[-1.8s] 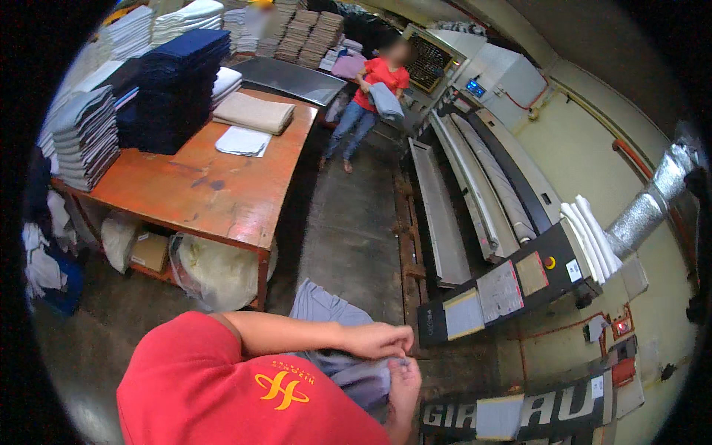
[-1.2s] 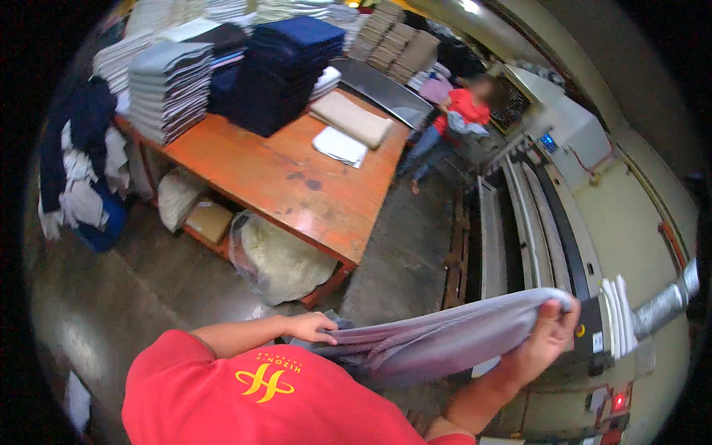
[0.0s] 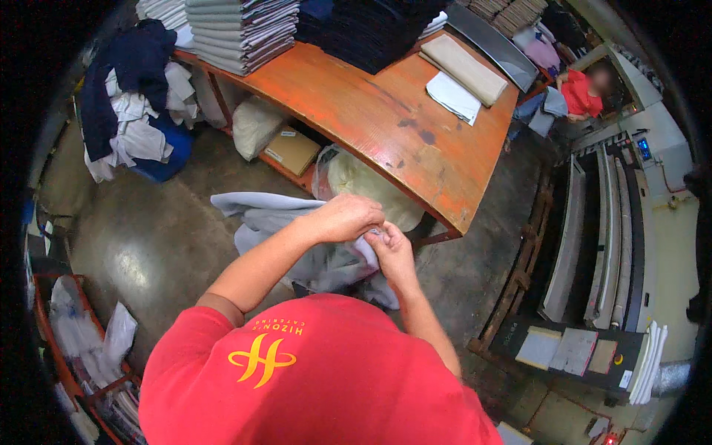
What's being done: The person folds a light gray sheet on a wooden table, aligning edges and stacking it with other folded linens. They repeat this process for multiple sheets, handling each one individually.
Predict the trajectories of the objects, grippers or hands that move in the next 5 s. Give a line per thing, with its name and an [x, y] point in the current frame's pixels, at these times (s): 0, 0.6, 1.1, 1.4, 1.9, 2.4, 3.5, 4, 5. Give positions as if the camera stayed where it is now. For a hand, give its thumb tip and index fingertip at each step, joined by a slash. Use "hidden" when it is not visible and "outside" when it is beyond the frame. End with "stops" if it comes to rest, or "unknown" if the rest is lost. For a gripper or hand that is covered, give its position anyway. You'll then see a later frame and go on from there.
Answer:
light gray sheet: [328, 261] [357, 256] [372, 248] [358, 242] [367, 251] [404, 281] [393, 250] [387, 251] [428, 288]
left hand: [373, 231]/[371, 225] [361, 229]/[359, 220] [365, 249]/[355, 241] [290, 219]/[279, 214] [269, 174]/[273, 173] [438, 226]/[438, 226] [398, 163]/[396, 166] [382, 176]/[379, 180] [477, 243]/[475, 239]
right hand: [366, 232]/[370, 220] [398, 210]/[399, 211] [425, 200]/[426, 201] [462, 194]/[461, 196] [497, 249]/[497, 250] [438, 259]/[446, 256] [431, 277]/[435, 276] [425, 264]/[429, 262] [446, 258]/[443, 258]

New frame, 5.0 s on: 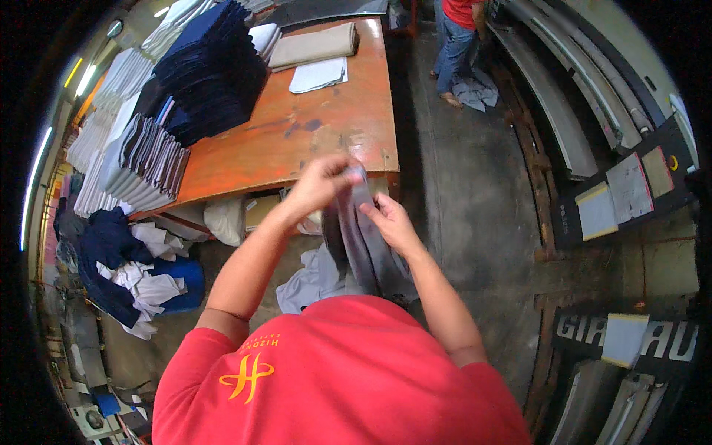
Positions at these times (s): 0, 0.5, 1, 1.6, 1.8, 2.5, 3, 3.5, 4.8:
light gray sheet: [358, 247] [317, 157] [221, 199] [247, 259] [256, 238] [221, 260] [234, 232] [329, 195] [478, 267]
left hand: [356, 175]/[356, 171] outside unknown
right hand: [363, 208]/[365, 209] [395, 232]/[399, 226] [377, 255]/[377, 249] [323, 148]/[316, 149] [268, 86]/[260, 88] [184, 121]/[179, 125] [286, 142]/[283, 140] [429, 95]/[425, 91] [661, 175]/[654, 159]

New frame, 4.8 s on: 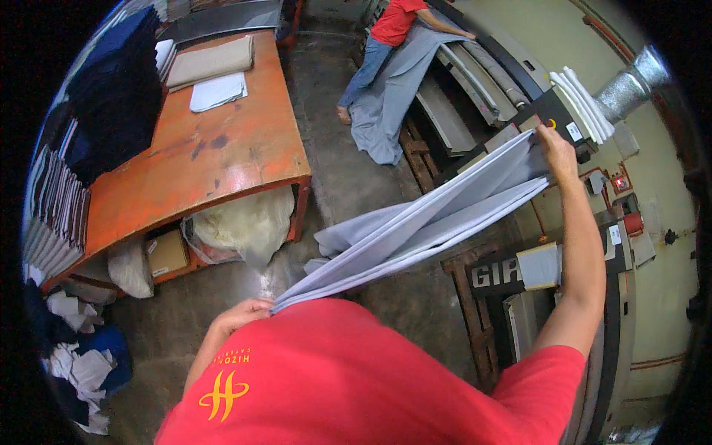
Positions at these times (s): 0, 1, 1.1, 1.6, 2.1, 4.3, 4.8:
light gray sheet: [428, 228] [273, 178] [252, 161] [221, 240] [272, 344] [161, 101] [199, 116]
right hand: [545, 137]/[539, 128] [489, 128]/[483, 121] [504, 110]/[498, 102] [422, 125]/[417, 116] [328, 94]/[320, 92] unknown

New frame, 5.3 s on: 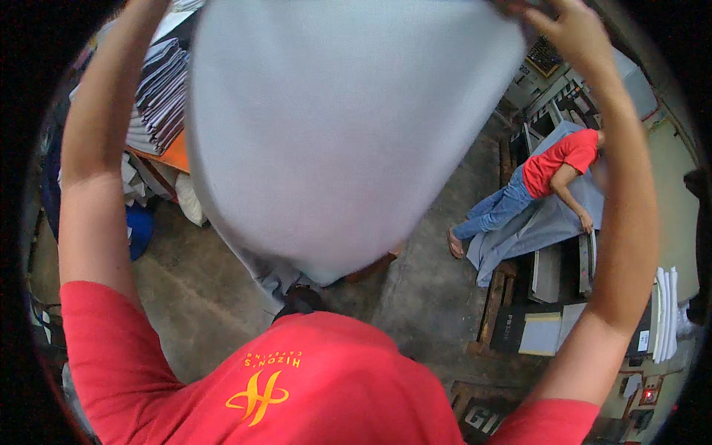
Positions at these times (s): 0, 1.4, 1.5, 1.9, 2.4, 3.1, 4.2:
light gray sheet: [339, 128] [359, 173] [352, 175] [352, 175] [346, 180] [346, 191] [327, 188]
right hand: [527, 11]/[538, 0] [393, 158]/[403, 142] [379, 194]/[388, 176] [379, 212]/[387, 200] [369, 262]/[373, 260] [378, 270]/[376, 270] [436, 144]/[430, 141]

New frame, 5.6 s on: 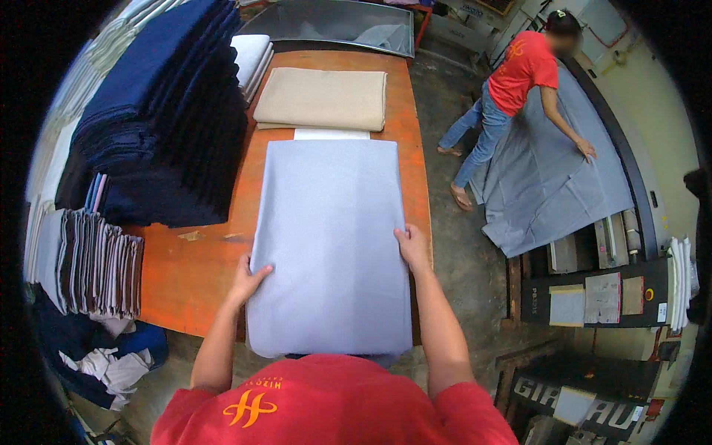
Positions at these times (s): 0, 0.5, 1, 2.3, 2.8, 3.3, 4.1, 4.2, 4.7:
light gray sheet: [330, 247] [338, 264] [334, 265] [337, 252] [332, 234] [330, 239] [328, 275] [328, 288] [326, 315]
left hand: [269, 269]/[259, 256] [286, 324]/[281, 307] [274, 313]/[253, 307] [283, 173]/[281, 179] [279, 131]/[271, 128] [265, 308]/[258, 304] [269, 338]/[260, 326] [266, 350]/[264, 338] [271, 397]/[265, 374]
right hand: [394, 233]/[398, 230] [406, 296]/[410, 297] [399, 340]/[409, 333] [397, 175]/[395, 181] [397, 134]/[405, 130] [403, 320]/[408, 315] [392, 346]/[392, 335] [400, 354]/[396, 341] [404, 379]/[400, 363]

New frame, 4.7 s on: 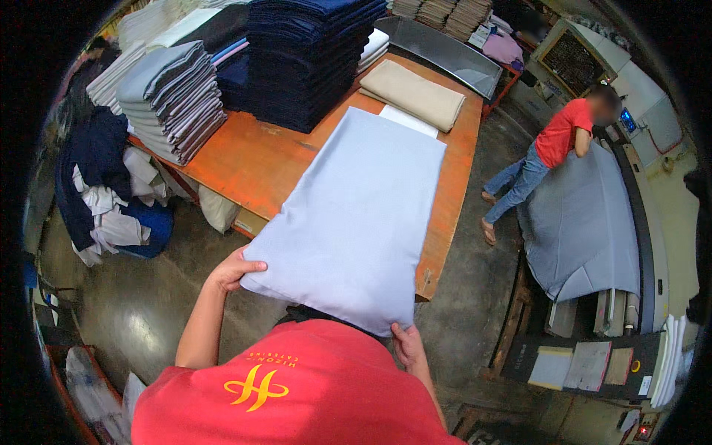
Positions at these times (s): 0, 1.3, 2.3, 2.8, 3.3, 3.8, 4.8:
light gray sheet: [356, 222] [375, 176] [366, 198] [353, 219] [351, 217] [354, 219] [348, 234]
left hand: [266, 268]/[271, 254] [313, 171]/[311, 171] [281, 231]/[267, 220] [254, 215]/[253, 210] [308, 174]/[302, 173] [312, 177]/[293, 173] [288, 216]/[285, 217]
right hand: [392, 323]/[393, 311] [418, 228]/[422, 230] [394, 274]/[415, 259] [405, 307]/[415, 287] [418, 223]/[410, 233] [404, 250]/[421, 247] [396, 275]/[405, 269]

